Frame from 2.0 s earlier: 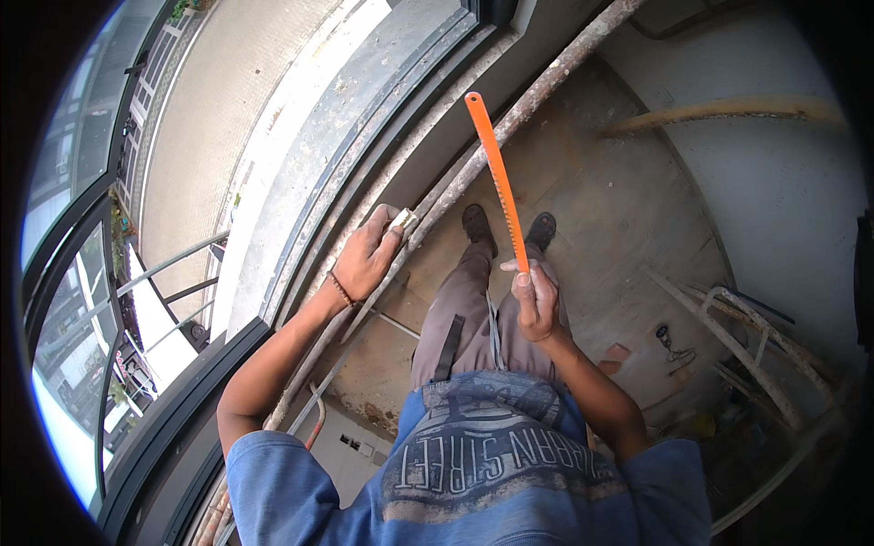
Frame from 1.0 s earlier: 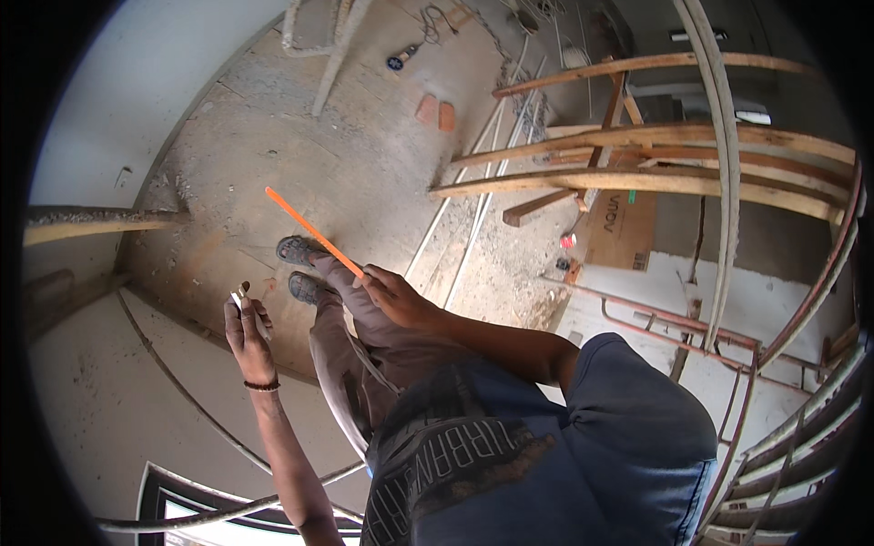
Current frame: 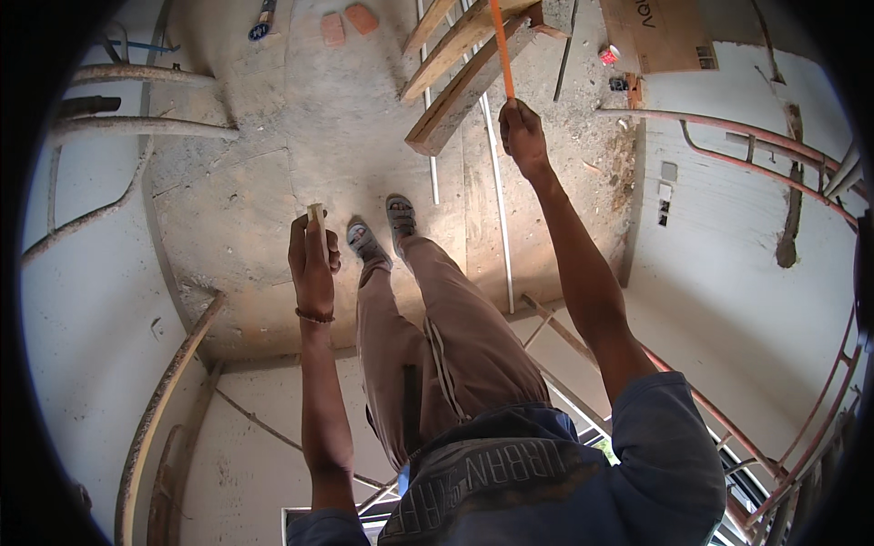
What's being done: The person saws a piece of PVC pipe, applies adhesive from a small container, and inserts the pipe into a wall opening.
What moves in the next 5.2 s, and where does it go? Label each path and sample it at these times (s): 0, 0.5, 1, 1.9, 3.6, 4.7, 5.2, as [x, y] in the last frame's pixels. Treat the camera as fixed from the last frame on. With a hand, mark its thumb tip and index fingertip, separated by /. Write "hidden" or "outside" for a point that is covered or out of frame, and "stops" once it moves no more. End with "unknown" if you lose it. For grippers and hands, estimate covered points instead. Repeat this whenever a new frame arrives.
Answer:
orange hacksaw blade: [500, 38] [451, 66] [467, 82] [424, 93] [433, 67] [423, 99] [432, 174]
short white PVC pipe piece: [318, 229] [309, 206] [423, 125] [420, 112] [426, 115] [419, 113] [414, 118]
left hand: [311, 221]/[325, 217] [299, 192]/[310, 198] [431, 130]/[418, 118] [427, 119]/[399, 121] [421, 121]/[403, 115] [421, 122]/[401, 115] [410, 126]/[396, 115]
right hand: [505, 109]/[499, 125] [469, 144]/[464, 161] [483, 166]/[475, 171] [438, 185]/[445, 182] [435, 175]/[439, 164] [434, 186]/[439, 176] [444, 234]/[446, 225]

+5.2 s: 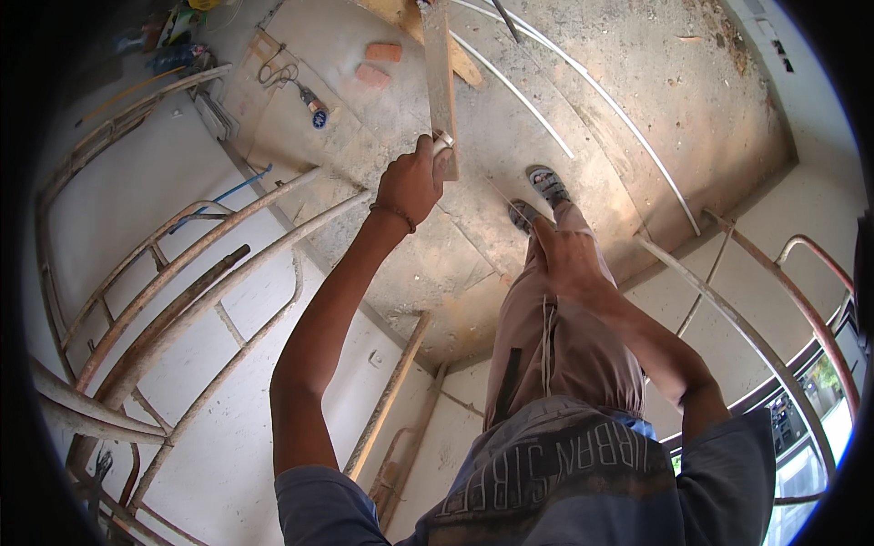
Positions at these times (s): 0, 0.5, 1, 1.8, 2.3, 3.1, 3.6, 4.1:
orange hacksaw blade: [489, 179] [488, 174] [477, 162] [495, 187] [455, 136] [462, 145] [427, 111] [412, 114]
right hand: [528, 227]/[529, 217] [538, 234]/[542, 229] [524, 214]/[522, 203] [537, 227]/[535, 214] [505, 191]/[503, 180] [511, 202]/[509, 190] [486, 175]/[486, 166] [474, 172]/[472, 161]

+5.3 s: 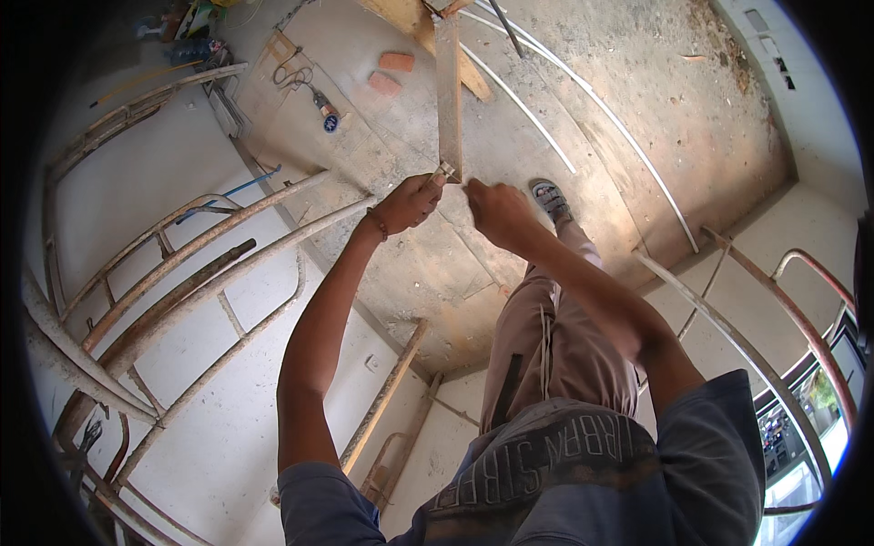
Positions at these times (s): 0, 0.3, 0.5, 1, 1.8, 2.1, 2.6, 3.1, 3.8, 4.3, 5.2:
orange hacksaw blade: [414, 156] [432, 163] [443, 179] [544, 199] [516, 171] [493, 268] [513, 236] [421, 337] [333, 424] [304, 423] [332, 391]
short white PVC pipe piece: [442, 173] [437, 177] [436, 184] [495, 326] hidden hidden hidden hidden [347, 427] [301, 478] [297, 502]
left hand: [441, 178]/[430, 201] [441, 178]/[430, 204] [438, 182]/[432, 209] [485, 305]/[488, 307] [501, 284]/[503, 284] [493, 289]/[509, 288] [484, 279]/[493, 270] [442, 340]/[449, 323] [344, 429]/[346, 422] [297, 477]/[301, 477] [295, 498]/[298, 503]
right hand: [485, 210]/[485, 205] [498, 213]/[506, 217] [514, 226]/[518, 225] [583, 263]/[573, 262] [526, 188]/[525, 177] [549, 284]/[544, 278] [533, 240]/[541, 238] [454, 340]/[463, 330] [346, 423]/[349, 420] [323, 426]/[333, 423] [333, 388]/[342, 385]

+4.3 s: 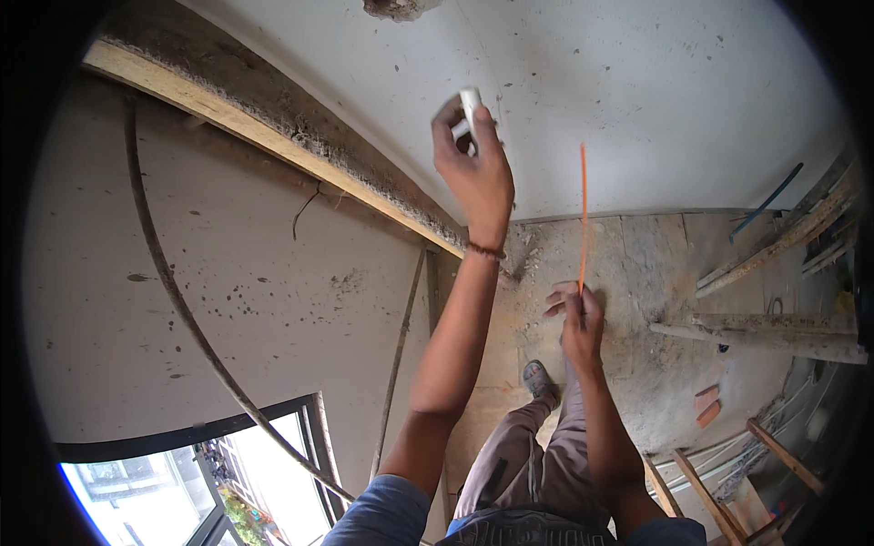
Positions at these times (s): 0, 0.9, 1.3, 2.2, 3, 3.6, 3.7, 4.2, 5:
orange hacksaw blade: [584, 218] [559, 234] [561, 231] [533, 199] [449, 53] [575, 188] [579, 204] [538, 70] [535, 303]
short white PVC pipe piece: [472, 112] [371, 12] [365, 11] [375, 15] outside [415, 29] [456, 69] [500, 214] [537, 369]
left hand: [486, 111]/[467, 106] [385, 14]/[365, 11] [381, 11]/[362, 9] [397, 11]/[375, 19] outside [437, 36]/[412, 35] [454, 69]/[440, 64] [487, 209]/[504, 196] [534, 378]/[531, 363]
right hand: [569, 288]/[553, 292] [576, 268]/[570, 285] [581, 271]/[574, 288] [558, 241]/[559, 259] [491, 96]/[495, 115] [587, 218]/[581, 226] [589, 247]/[582, 252] [595, 123]/[577, 114] [545, 369]/[548, 364]

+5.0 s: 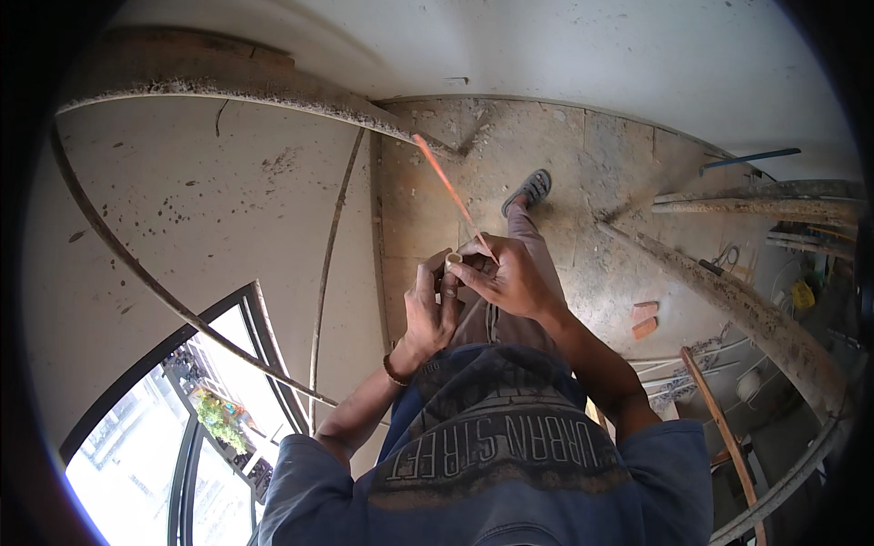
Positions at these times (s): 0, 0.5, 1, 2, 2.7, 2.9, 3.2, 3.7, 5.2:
orange hacksaw blade: [455, 195] [442, 171] [467, 163] [411, 214] [444, 71] outside outside [451, 104] [504, 145]
short white PVC pipe piece: [452, 263] [423, 249] [455, 225] [472, 272] [453, 101] outside outside outside hidden
left hand: [449, 272]/[447, 256] [419, 249]/[426, 240] [445, 211]/[449, 204] [465, 264]/[465, 265] [449, 103]/[462, 119] outside/[422, 6] outside outside outside
right hand: [458, 266]/[464, 260] [435, 241]/[440, 241] [465, 235]/[472, 223] [475, 279]/[490, 275] [471, 124]/[486, 131] [427, 7]/[441, 19] outside [447, 133]/[464, 153] [503, 157]/[510, 171]

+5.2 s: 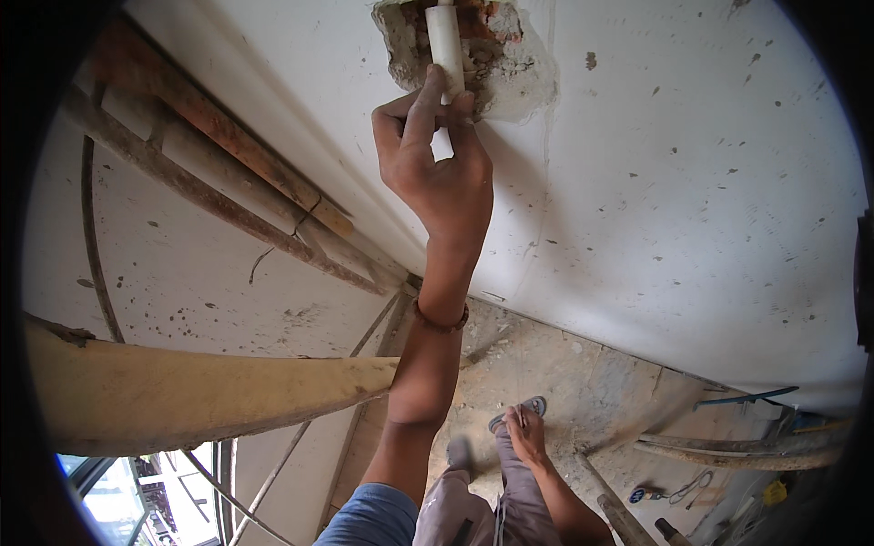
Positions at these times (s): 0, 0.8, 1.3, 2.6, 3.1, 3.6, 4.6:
orange hacksaw blade: [516, 396] [529, 410] [520, 402] [536, 410] [521, 407] [430, 459] [433, 464]
left hand: [452, 108]/[441, 70] [453, 99]/[434, 73] [465, 97]/[443, 73] [462, 92]/[437, 78] [515, 267]/[501, 244] [434, 455]/[449, 456] [436, 465]/[450, 474]
right hand: [510, 410]/[512, 421] [519, 417]/[518, 428] [512, 408]/[517, 418] [525, 422]/[536, 430] [522, 425]/[521, 424] [453, 462]/[458, 459] [472, 73]/[497, 51]

